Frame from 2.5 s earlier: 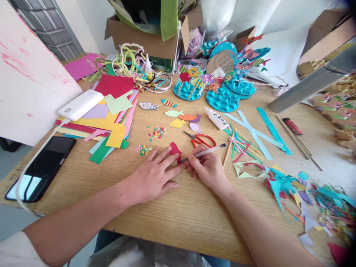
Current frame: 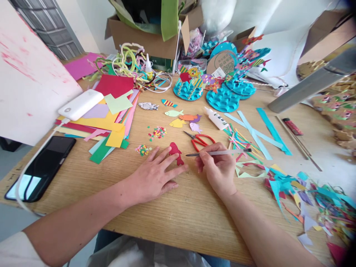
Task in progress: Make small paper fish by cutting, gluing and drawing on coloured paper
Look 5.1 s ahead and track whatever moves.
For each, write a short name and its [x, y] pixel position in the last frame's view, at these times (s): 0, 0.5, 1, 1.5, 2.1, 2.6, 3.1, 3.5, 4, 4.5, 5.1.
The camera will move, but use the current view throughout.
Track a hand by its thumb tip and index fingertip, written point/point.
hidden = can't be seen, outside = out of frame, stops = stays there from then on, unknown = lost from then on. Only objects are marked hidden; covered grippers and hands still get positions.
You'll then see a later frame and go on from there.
red paper fish: [176, 153] [176, 153] [175, 155] [174, 156] [174, 152] [174, 152] [174, 150] [169, 154] [169, 152] [169, 158] [169, 167]
grey pen with black tip: [217, 153] [207, 163] [207, 162] [194, 170] [201, 174] [195, 154] [195, 153] [203, 158] [202, 158] [204, 160] [198, 165]
left hand: [177, 184]/[185, 167] [174, 171]/[179, 155] [163, 158]/[174, 146] [161, 160]/[174, 145] [159, 160]/[173, 144] [160, 161]/[175, 144] [160, 160]/[175, 142] [167, 151]/[161, 128] [168, 154]/[165, 134] [171, 157]/[168, 137] [175, 171]/[176, 147]
right hand: [200, 150]/[204, 155] [197, 154]/[187, 150] [198, 154]/[191, 151] [188, 166]/[181, 168] [191, 170]/[187, 175] [183, 155]/[182, 148] [187, 153]/[185, 144] [185, 158]/[187, 148] [181, 159]/[187, 149] [184, 161]/[186, 150] [179, 167]/[180, 155]

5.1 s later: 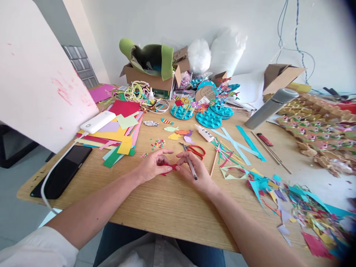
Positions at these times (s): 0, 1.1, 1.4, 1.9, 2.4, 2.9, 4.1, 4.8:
red paper fish: [169, 168] [161, 158] [161, 158] [159, 161] [160, 161] [157, 165] stops
grey pen with black tip: [190, 162] [182, 172] stops
red-handled scissors: [194, 150] [192, 147] [191, 153] [186, 155] [181, 167] [179, 170] stops
left hand: [174, 170]/[174, 153] [167, 156]/[164, 146] [167, 156]/[165, 152] [165, 156]/[162, 151] [169, 158]/[167, 154] [168, 157]/[164, 156] stops
right hand: [176, 167]/[177, 158] [193, 158]/[184, 153] [201, 156]/[193, 151] [188, 158]/[183, 155] [171, 171]/[178, 174] [170, 174]/[180, 178] [169, 174]/[178, 181] [170, 175]/[179, 181]

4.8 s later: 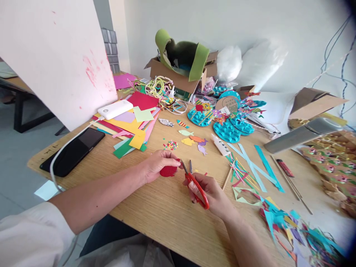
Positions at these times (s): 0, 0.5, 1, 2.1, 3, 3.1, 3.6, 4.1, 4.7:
red paper fish: [169, 169] [169, 169] [168, 168] [168, 163] [169, 158] [169, 157] [170, 153] stops
red-handled scissors: [192, 182] [193, 182] [193, 182] [202, 171] [206, 173] [206, 173] [206, 175] [209, 176] [209, 177]
left hand: [184, 165]/[178, 162] [183, 164]/[177, 162] [183, 164]/[178, 162] [179, 159]/[178, 152] [176, 156]/[177, 142] [176, 156]/[176, 142] [175, 157]/[175, 138] stops
right hand: [185, 184]/[191, 191] [185, 184]/[189, 191] [185, 183]/[190, 191] [197, 172]/[201, 177] [207, 174]/[211, 180] [208, 175]/[211, 180] [208, 175]/[213, 182] [215, 172]/[215, 176] [212, 168]/[202, 164]

